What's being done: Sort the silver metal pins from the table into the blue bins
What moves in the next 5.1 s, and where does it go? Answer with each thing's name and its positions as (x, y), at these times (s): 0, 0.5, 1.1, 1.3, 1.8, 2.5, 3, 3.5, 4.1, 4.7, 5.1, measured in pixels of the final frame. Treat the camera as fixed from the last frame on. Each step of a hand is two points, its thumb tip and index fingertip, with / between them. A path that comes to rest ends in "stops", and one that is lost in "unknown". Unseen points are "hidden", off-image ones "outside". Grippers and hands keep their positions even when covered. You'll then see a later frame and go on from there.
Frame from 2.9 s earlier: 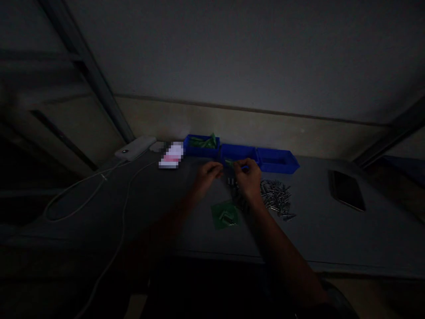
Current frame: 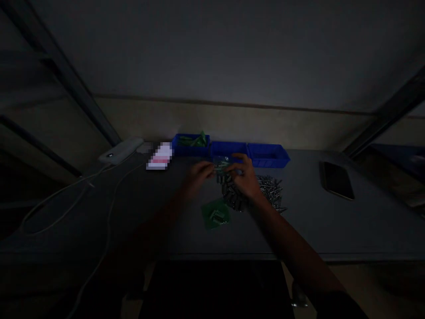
small green plastic bag of pins: (222, 166) (227, 167) (220, 171) (220, 166) (216, 166) (184, 127) (196, 140) hidden hidden hidden hidden
small green plastic bag of pins: (216, 214) (216, 214) (216, 214) (216, 214) (216, 214) (216, 214) (216, 214) (214, 212) (233, 167) (222, 169) (221, 172)
left hand: (215, 165)/(215, 168) (224, 174)/(224, 173) (216, 166)/(216, 167) (218, 168)/(218, 165) (208, 159)/(213, 169) (182, 127)/(181, 124) (196, 144)/(191, 141) (208, 163)/(208, 161) (218, 170)/(219, 169) (218, 171)/(215, 168) (213, 173)/(212, 172)
right hand: (232, 171)/(225, 172) (225, 164)/(225, 171) (226, 178)/(216, 170) (225, 167)/(223, 172) (225, 171)/(217, 166) (224, 172)/(220, 165) (223, 172)/(220, 169) (217, 216)/(202, 201) (230, 167)/(232, 157) (231, 168)/(229, 163) (235, 170)/(230, 171)

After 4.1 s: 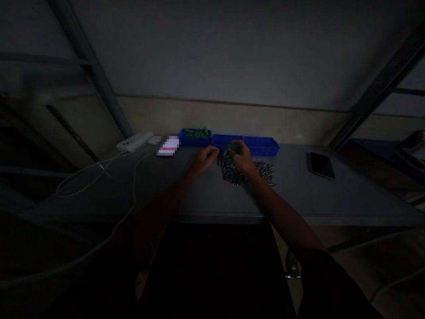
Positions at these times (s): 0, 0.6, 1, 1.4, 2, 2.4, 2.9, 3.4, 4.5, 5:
small green plastic bag of pins: (230, 152) (221, 152) (221, 154) (225, 154) (221, 154) (221, 155) (225, 155) (223, 151) (216, 150) (220, 152)
left hand: (218, 152)/(219, 153) (218, 153)/(216, 153) (214, 156)/(213, 155) (217, 157)/(219, 156) (217, 151)/(216, 151) (217, 151)/(216, 154) (219, 151)/(217, 155) (212, 142)/(219, 153) (212, 147)/(212, 148) (213, 147)/(214, 149)
right hand: (228, 151)/(230, 144) (229, 151)/(227, 148) (232, 152)/(228, 153) (230, 150)/(231, 142) (227, 149)/(229, 147) (226, 148)/(230, 151) (229, 149)/(231, 151) unknown

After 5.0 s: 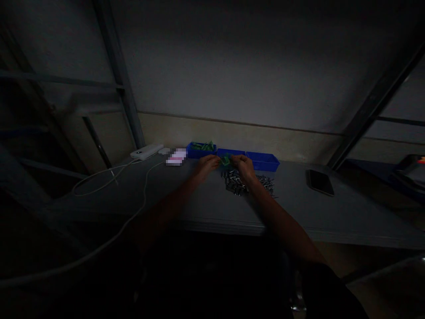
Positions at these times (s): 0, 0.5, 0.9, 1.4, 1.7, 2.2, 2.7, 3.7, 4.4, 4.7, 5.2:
small green plastic bag of pins: (226, 160) (226, 161) (223, 159) (227, 157) (229, 160) (227, 158) (226, 159) (226, 164) (228, 160) (228, 158) (233, 153)
right hand: (232, 154)/(233, 159) (227, 161)/(234, 164) (231, 155)/(227, 159) (230, 160)/(231, 156) (232, 160)/(235, 163) (237, 158)/(234, 159) (233, 160)/(231, 160) (229, 162)/(234, 165) (231, 160)/(236, 164) (231, 160)/(235, 165) (238, 157)/(237, 156)

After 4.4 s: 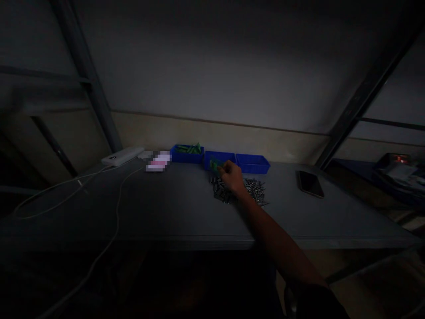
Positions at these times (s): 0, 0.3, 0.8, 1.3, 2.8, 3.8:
right hand: (219, 167)/(224, 171) (219, 166)/(224, 172) (227, 163)/(225, 162) (223, 160)/(220, 169) (221, 160)/(221, 173) (222, 168)/(221, 168)

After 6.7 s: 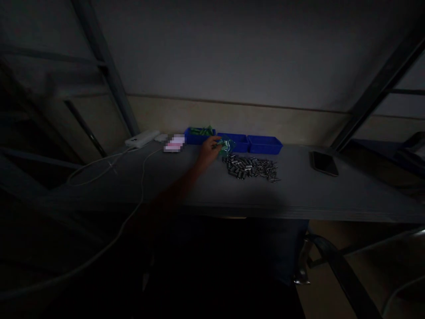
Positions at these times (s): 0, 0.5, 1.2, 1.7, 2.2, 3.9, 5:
left hand: (223, 148)/(223, 142) (224, 149)/(225, 143) (219, 146)/(218, 145) (223, 152)/(225, 152) (223, 148)/(223, 150) (220, 150)/(224, 148) (221, 149)/(227, 147)

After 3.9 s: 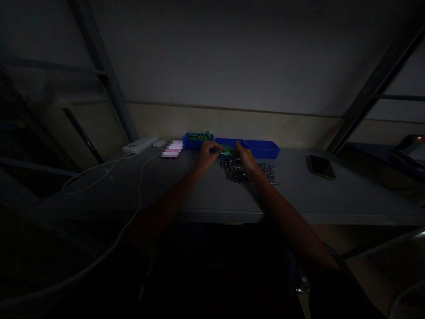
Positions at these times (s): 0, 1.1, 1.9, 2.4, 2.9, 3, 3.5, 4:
small green plastic bag of pins: (226, 151) (224, 149) (222, 151) (229, 150) (222, 153) (224, 153) (229, 150) (229, 140)
left hand: (217, 154)/(222, 151) (219, 152)/(225, 150) (218, 142)/(219, 152) (221, 154)/(227, 152) (216, 143)/(222, 152) (220, 148)/(221, 151) (222, 154)/(225, 151) (216, 141)/(223, 152)
right hand: (233, 144)/(233, 156) (231, 146)/(230, 151) (230, 157)/(221, 150) (235, 143)/(232, 155) (231, 156)/(225, 150) (232, 157)/(224, 151) (234, 143)/(231, 155) (231, 148)/(233, 152)

